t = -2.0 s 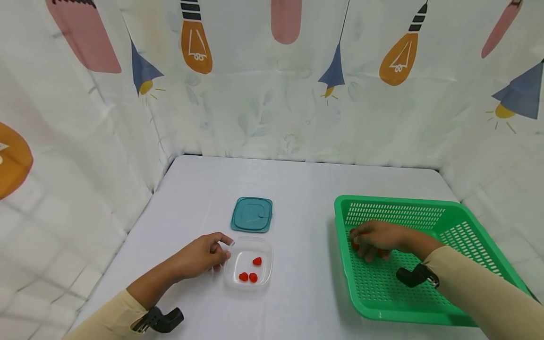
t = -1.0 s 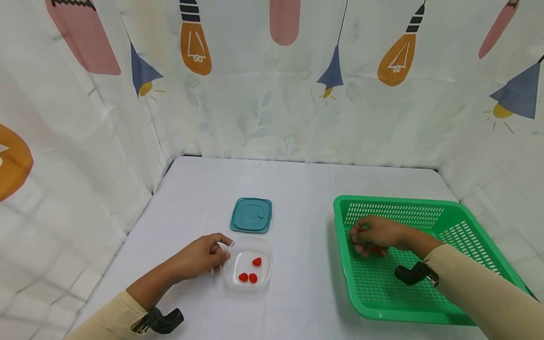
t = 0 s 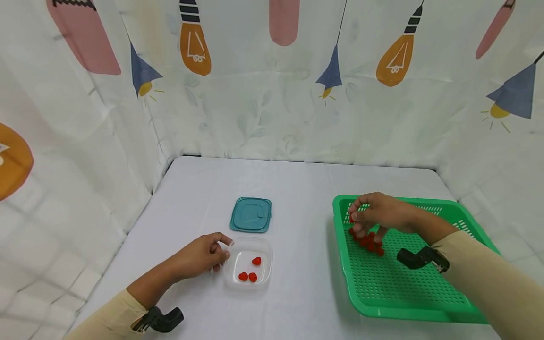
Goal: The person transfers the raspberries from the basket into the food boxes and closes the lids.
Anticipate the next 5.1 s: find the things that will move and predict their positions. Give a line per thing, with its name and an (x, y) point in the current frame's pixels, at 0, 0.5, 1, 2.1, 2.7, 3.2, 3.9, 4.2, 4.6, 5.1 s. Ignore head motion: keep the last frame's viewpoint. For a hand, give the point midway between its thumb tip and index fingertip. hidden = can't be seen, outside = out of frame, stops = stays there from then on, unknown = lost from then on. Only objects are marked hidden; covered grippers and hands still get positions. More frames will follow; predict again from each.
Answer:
red raspberry: (352, 219) (342, 210) (325, 208) (286, 221) (269, 233) (263, 246) (264, 272) stops
right hand: (346, 218) (336, 212) (319, 209) (277, 222) (258, 235) (251, 244) (286, 222) (304, 216) (326, 218) (349, 227)

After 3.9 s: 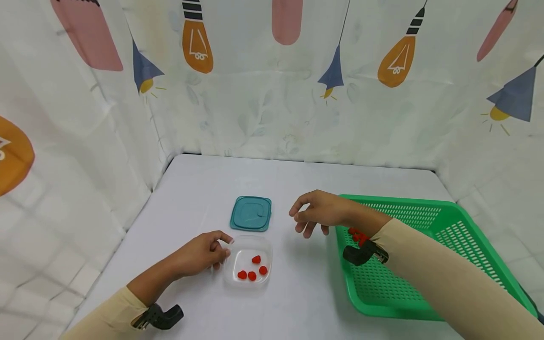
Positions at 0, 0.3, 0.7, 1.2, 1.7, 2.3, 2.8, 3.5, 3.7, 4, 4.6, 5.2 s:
red raspberry: hidden hidden hidden hidden hidden hidden (378, 250) (376, 247) (376, 244) (375, 239) (371, 225) (364, 215)
right hand: (286, 221) (304, 215) (326, 217) (349, 226) (365, 244) (374, 250) (373, 249) (373, 249) (373, 248) (371, 242) (366, 227) (360, 215)

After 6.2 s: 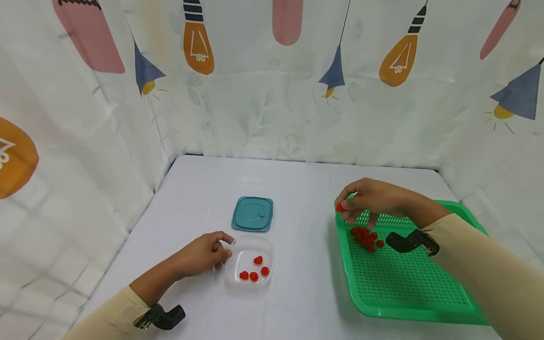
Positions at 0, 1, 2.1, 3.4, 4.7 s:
red raspberry: (340, 208) (306, 214) (273, 233) (241, 253) (241, 253)
right hand: (334, 209) (299, 217) (264, 235) (283, 225) (352, 217)

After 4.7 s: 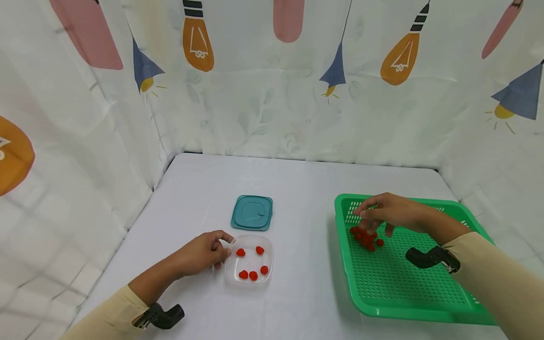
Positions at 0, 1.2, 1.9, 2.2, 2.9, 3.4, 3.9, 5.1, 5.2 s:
red raspberry: (380, 243) (380, 243) (380, 243) (379, 241) (378, 230) (374, 219) (366, 211) (326, 203) (323, 204)
right hand: (352, 217) (376, 240) (375, 242) (375, 243) (373, 231) (368, 220) (361, 210) (318, 203) (314, 204)

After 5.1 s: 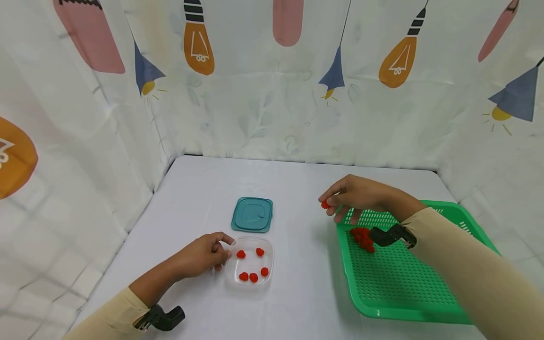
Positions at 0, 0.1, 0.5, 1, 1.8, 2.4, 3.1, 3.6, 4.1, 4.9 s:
red raspberry: (326, 205) (322, 205) (304, 210) (287, 217) (267, 235) (263, 255) stops
right hand: (318, 205) (313, 206) (296, 210) (279, 218) (257, 236) (252, 244) (288, 226) (319, 219) (349, 219) (370, 233)

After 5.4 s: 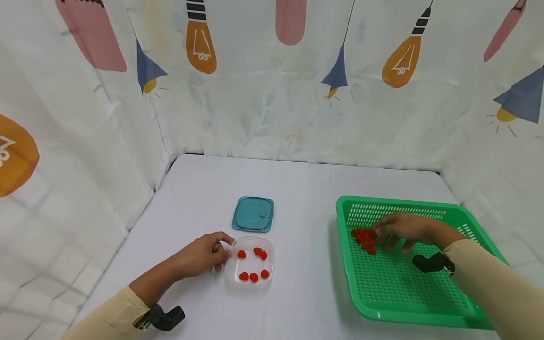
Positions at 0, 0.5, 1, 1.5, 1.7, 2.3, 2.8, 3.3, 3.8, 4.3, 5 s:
red raspberry: (374, 235) (375, 236) (376, 235) (375, 227) (372, 222) (365, 213) (352, 207) (337, 208) (317, 211) (300, 215) (279, 226)
right hand: (369, 235) (370, 237) (372, 237) (370, 227) (367, 223) (360, 213) (347, 207) (332, 209) (312, 212) (294, 216) (272, 228)

